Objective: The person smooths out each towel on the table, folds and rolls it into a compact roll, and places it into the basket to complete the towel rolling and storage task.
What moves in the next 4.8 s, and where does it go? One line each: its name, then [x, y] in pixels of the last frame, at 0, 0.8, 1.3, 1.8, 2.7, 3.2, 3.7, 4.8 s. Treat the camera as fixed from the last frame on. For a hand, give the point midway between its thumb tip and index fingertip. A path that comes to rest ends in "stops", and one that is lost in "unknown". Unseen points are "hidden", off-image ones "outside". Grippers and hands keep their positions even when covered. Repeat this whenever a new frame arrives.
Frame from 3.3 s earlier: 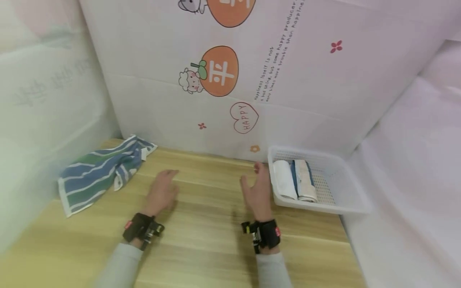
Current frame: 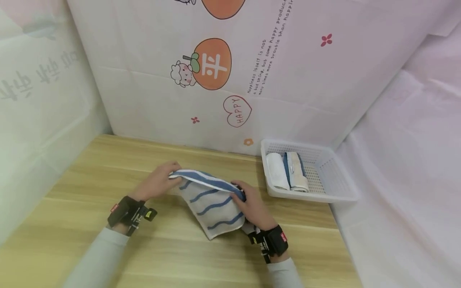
blue, green and white striped towel: [212, 202] [190, 166] [191, 168] [188, 213] [191, 211] [197, 212] [195, 209] [191, 211]
left hand: [187, 178] [135, 118] [133, 161] [125, 228] [149, 168] [160, 169] [158, 168] [147, 169]
right hand: [233, 190] [257, 167] [268, 180] [252, 235] [247, 190] [253, 185] [251, 183] [263, 196]

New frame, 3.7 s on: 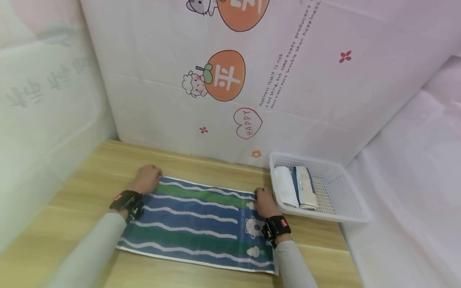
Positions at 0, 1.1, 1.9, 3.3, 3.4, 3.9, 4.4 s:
blue, green and white striped towel: [201, 223] [199, 227] [200, 238] [200, 242] [200, 243] [201, 239] [195, 215]
left hand: [164, 177] [154, 179] [130, 250] [191, 258] [190, 263] [161, 230] [157, 206]
right hand: [259, 196] [272, 213] [270, 267] [251, 277] [250, 280] [249, 252] [240, 228]

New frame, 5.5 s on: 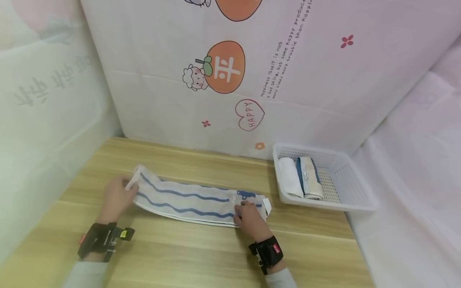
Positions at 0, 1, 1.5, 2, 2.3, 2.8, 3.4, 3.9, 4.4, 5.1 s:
blue, green and white striped towel: [198, 202] [218, 198] [231, 201] [232, 205] [232, 205] [227, 211] [225, 206] [225, 204] [227, 197] [228, 200]
left hand: [139, 183] [233, 198] [226, 211] [219, 216] [220, 214] [217, 216] [214, 226] [217, 226] [221, 221] [222, 221]
right hand: [239, 217] [230, 187] [258, 186] [266, 196] [264, 199] [240, 204] [233, 191] [234, 189] [227, 211] [227, 218]

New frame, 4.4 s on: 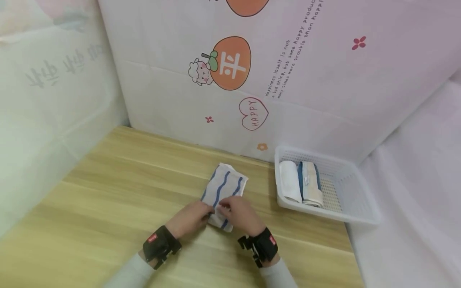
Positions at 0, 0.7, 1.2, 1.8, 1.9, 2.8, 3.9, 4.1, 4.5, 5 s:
blue, green and white striped towel: [223, 194] [224, 198] [221, 196] [220, 199] [221, 199] [219, 202] [211, 211] [209, 213] [208, 216] [259, 199]
left hand: [215, 218] [216, 219] [221, 214] [219, 212] [222, 210] [220, 207] [219, 210] [214, 214] [211, 221] [264, 200]
right hand: [223, 209] [222, 216] [228, 220] [227, 217] [228, 218] [225, 215] [219, 213] [215, 215] [217, 221] [267, 211]

